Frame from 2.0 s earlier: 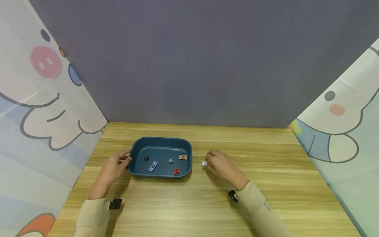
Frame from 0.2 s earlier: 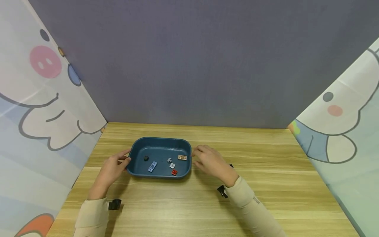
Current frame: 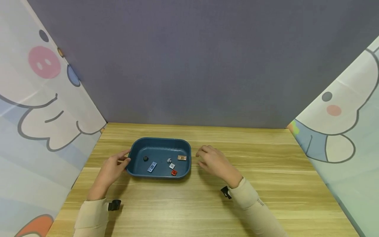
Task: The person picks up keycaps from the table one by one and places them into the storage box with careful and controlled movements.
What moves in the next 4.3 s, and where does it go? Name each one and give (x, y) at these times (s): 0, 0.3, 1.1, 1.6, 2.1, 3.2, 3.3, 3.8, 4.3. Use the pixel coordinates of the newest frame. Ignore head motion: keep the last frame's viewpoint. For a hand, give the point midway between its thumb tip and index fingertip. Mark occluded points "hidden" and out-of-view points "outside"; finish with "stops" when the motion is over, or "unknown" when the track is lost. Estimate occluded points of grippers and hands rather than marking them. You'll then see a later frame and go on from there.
dark rounded keycap: hidden hidden (226, 166) (226, 167) (226, 167) (217, 161) (212, 160) (192, 155) (177, 158)
right hand: (197, 163) (206, 163) (226, 168) (230, 170) (229, 171) (219, 164) (215, 163) (191, 159) (177, 160)

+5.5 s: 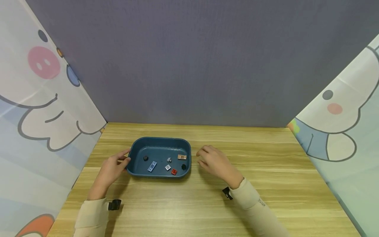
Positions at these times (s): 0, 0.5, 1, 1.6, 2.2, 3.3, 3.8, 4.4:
white keycap: (219, 174) (219, 174) (219, 174) (219, 174) (219, 174) (196, 161) (184, 162) (177, 174)
right hand: (197, 162) (214, 166) (223, 174) (222, 178) (221, 178) (198, 165) (185, 165) (195, 165)

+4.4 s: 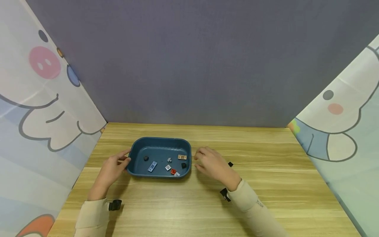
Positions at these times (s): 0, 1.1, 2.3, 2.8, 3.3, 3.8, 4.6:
black square keycap: (230, 164) (230, 164) (227, 162) (213, 156) (191, 151) (179, 162) (176, 160)
right hand: (195, 165) (231, 168) (231, 167) (217, 159) (192, 155) (180, 155) (209, 159)

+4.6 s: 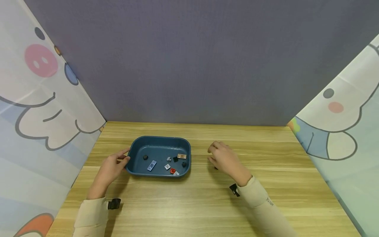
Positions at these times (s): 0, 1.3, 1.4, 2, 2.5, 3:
black square keycap: (216, 168) (217, 166) (217, 166) (211, 160) (194, 155) (181, 156)
right hand: (208, 158) (220, 172) (220, 172) (213, 164) (196, 159) (182, 160)

